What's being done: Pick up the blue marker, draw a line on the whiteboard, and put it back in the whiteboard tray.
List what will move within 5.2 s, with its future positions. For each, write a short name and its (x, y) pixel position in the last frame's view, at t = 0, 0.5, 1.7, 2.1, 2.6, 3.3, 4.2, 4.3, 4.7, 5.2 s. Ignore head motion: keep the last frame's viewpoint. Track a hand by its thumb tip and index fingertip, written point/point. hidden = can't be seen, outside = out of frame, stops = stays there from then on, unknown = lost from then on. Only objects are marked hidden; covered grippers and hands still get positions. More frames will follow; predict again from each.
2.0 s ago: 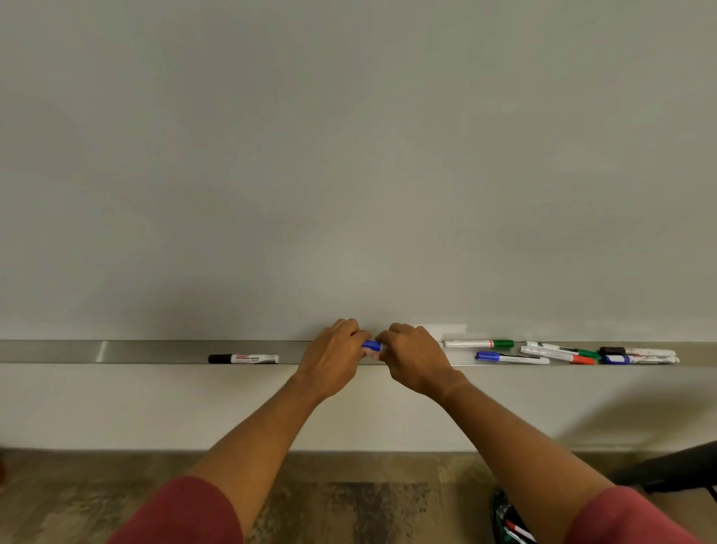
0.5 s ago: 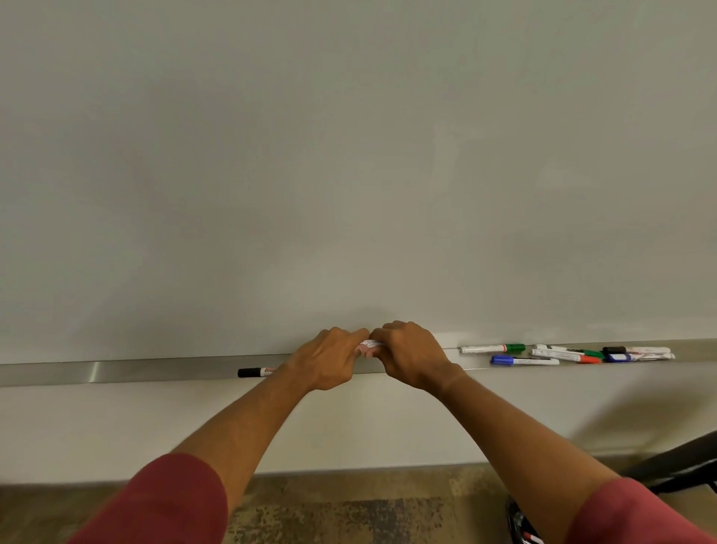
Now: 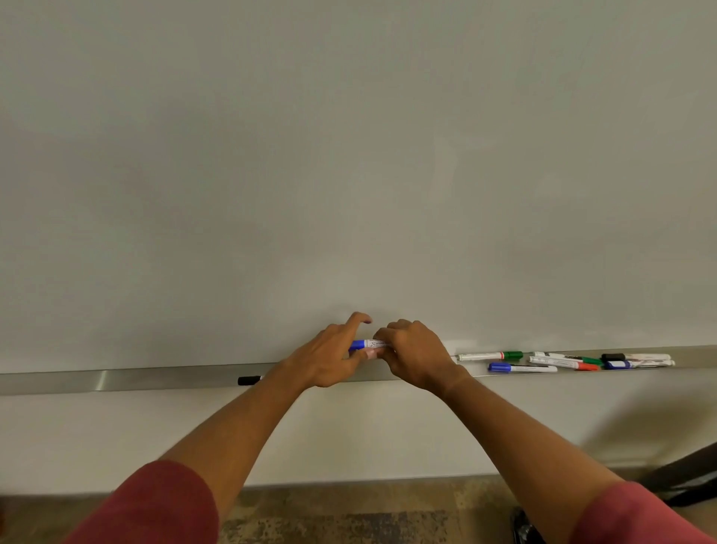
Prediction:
blue marker: (376, 344) (400, 304) (429, 22) outside (433, 36) outside (446, 105) (434, 112) (416, 136) (390, 167)
blue marker cap: (356, 345) (350, 292) (349, 16) (344, 36) (351, 41) (350, 45) (357, 108) (359, 116) (353, 133) (356, 164)
left hand: (367, 352)/(370, 320) (350, 297)/(359, 271) (339, 38)/outside (318, 74)/outside (320, 78)/outside (314, 81)/(331, 1) (343, 125)/(349, 97) (348, 131)/(353, 102) (344, 148)/(346, 118) (348, 182)/(350, 159)
right hand: (377, 343)/(376, 338) (390, 306)/(393, 295) (416, 21)/outside outside (414, 10)/(413, 13) outside (434, 107)/(441, 97) (425, 115)/(430, 104) (412, 134)/(415, 126) (400, 169)/(398, 154)

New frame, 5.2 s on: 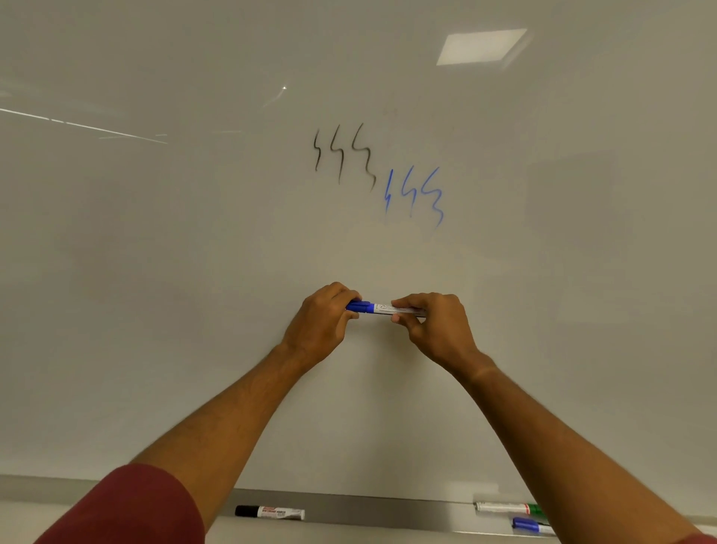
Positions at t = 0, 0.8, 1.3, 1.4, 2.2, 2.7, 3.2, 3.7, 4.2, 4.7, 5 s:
blue marker: (387, 310) (341, 351) (295, 401) (289, 408) (269, 477) (269, 496) (269, 500) (269, 500) (274, 503) stops
blue marker cap: (358, 306) (311, 349) (271, 401) (266, 407) (251, 477) (250, 496) (251, 501) stops
left hand: (352, 320)/(355, 302) (304, 356)/(306, 341) (263, 407)/(263, 392) (256, 415)/(256, 401) (235, 442)/(236, 476) (232, 452)/(240, 495) (233, 454)/(242, 499) (236, 462)/(232, 503) (277, 506)/(274, 463) (353, 529)/(344, 469) outside/(415, 485)
right hand: (393, 313)/(393, 300) (351, 359)/(356, 347) (323, 399)/(326, 398) (315, 407)/(318, 406) (302, 436)/(302, 463) (298, 450)/(301, 494) (305, 460)/(294, 493) (302, 461)/(299, 497) (298, 497)/(335, 472) (371, 521)/(409, 488) (452, 537)/(480, 502)

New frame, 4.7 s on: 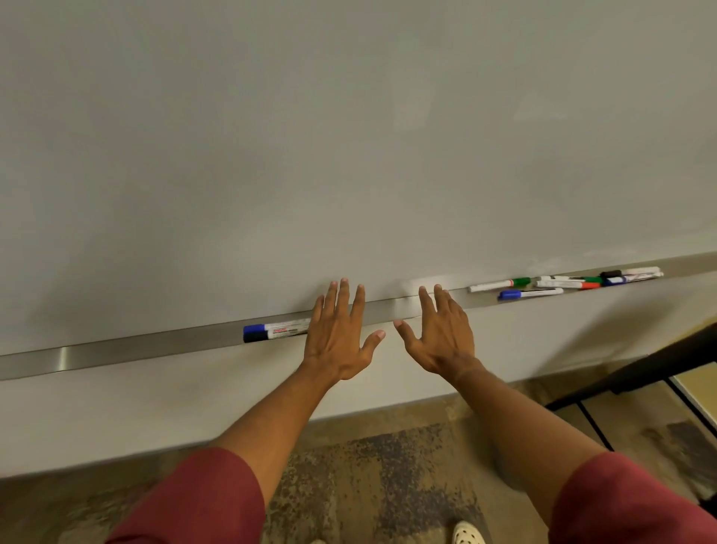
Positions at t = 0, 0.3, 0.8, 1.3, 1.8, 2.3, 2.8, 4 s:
blue marker with black label: (531, 294) (531, 294) (531, 294) (521, 298) (507, 289) (459, 278) (430, 268) (436, 273)
blue marker cap: (510, 295) (510, 295) (510, 295) (508, 299) (492, 290) (443, 278) (415, 268) (416, 273)
left hand: (381, 328)/(359, 282) (459, 328)/(434, 282) (521, 322)/(491, 278) (515, 319)/(484, 280) (501, 300)/(486, 273) (443, 280)/(439, 280) (412, 271)/(411, 266) (423, 275)/(422, 276)
right hand: (399, 319)/(424, 286) (472, 315)/(487, 284) (529, 304)/(531, 278) (532, 301)/(521, 292) (518, 293)/(506, 285) (464, 285)/(459, 282) (435, 265)/(425, 259) (449, 290)/(445, 280)

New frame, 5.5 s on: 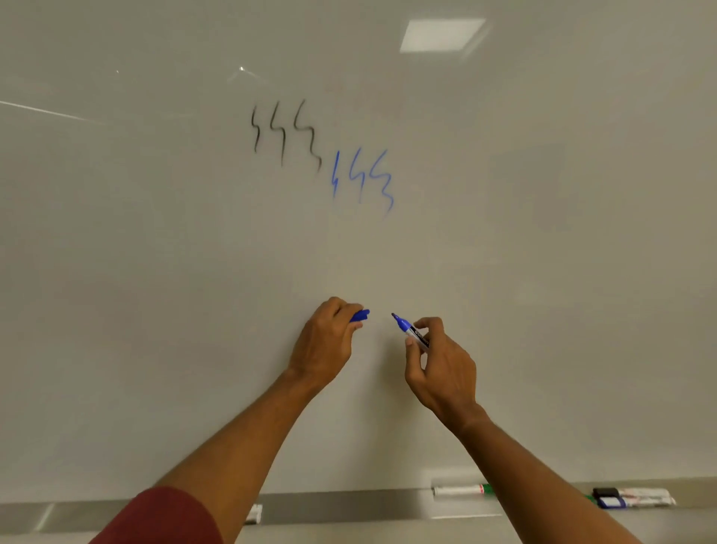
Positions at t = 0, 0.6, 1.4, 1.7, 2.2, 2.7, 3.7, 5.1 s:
blue marker with black label: (416, 334) (422, 230) (428, 180) (423, 177) (424, 205) (439, 193) (449, 226) (362, 307)
blue marker cap: (360, 315) (312, 200) (314, 190) (315, 192) (315, 196) (316, 199) (324, 210) (336, 303)
left hand: (354, 321)/(356, 305) (306, 210)/(303, 188) (302, 206)/(296, 171) (305, 206)/(296, 174) (308, 208)/(296, 176) (313, 216)/(297, 178) (304, 223)/(307, 192) (330, 309)/(332, 294)
right hand: (412, 338)/(415, 327) (421, 242)/(421, 219) (423, 184)/(428, 174) (411, 170)/(415, 162) (413, 191)/(410, 192) (427, 188)/(423, 185) (436, 218)/(435, 213) (373, 308)/(371, 294)

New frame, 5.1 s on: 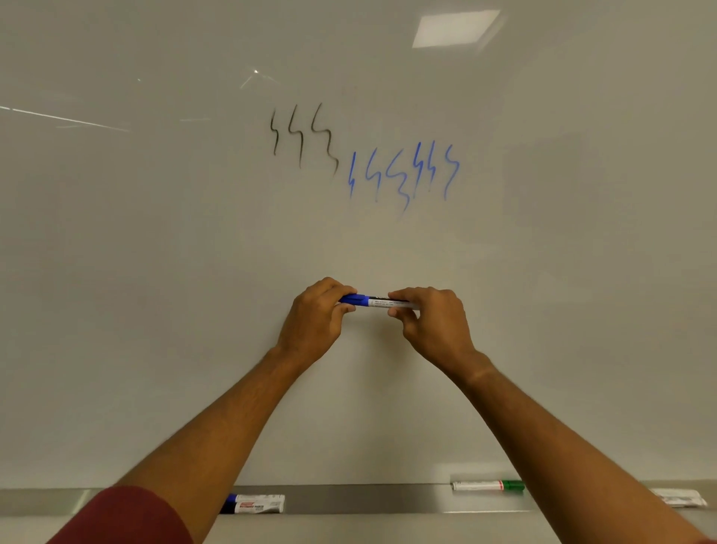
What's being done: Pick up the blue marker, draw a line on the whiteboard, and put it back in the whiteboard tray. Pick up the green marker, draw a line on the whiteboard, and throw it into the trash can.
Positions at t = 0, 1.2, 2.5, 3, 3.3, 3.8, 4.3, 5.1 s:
blue marker with black label: (380, 303) (297, 390) (247, 484) (251, 490) stops
blue marker cap: (354, 299) (268, 389) (226, 484) (229, 489) stops
left hand: (348, 305)/(351, 291) (261, 394)/(260, 379) (205, 456)/(217, 479) (210, 457)/(221, 483) (210, 460)/(221, 487) (252, 489)/(239, 468) (322, 517)/(303, 460) (451, 526)/(420, 465)
right hand: (390, 304)/(389, 290) (330, 391)/(331, 383) (275, 453)/(271, 474) (271, 456)/(271, 482) (270, 457)/(270, 484) (275, 491)/(297, 471) (334, 502)/(364, 465) (465, 510)/(473, 475)

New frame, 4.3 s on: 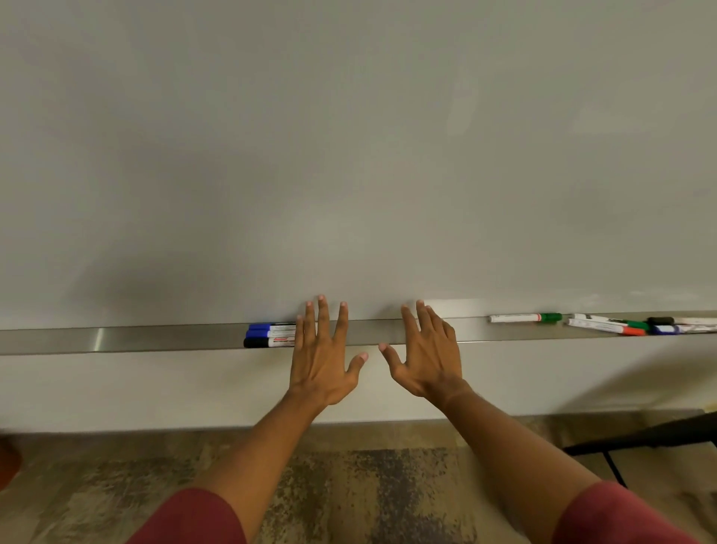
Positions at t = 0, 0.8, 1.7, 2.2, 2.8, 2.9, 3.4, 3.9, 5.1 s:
green marker: (525, 319) (525, 319) (514, 326) (520, 299) (510, 275) (501, 265) (483, 130) outside outside
green marker cap: (551, 317) (551, 317) (554, 318) (515, 329) (458, 288) (438, 275) (331, 172) outside outside
left hand: (369, 351)/(342, 301) (499, 355)/(471, 303) (498, 358)/(473, 310) (522, 340)/(495, 307) (462, 295)/(458, 286) (445, 285)/(443, 275) (328, 186)/(331, 153) outside outside
right hand: (386, 341)/(408, 304) (515, 342)/(518, 310) (528, 329)/(512, 319) (520, 297)/(531, 288) (522, 275)/(536, 263) (514, 265)/(525, 254) (507, 103)/(494, 106) outside outside

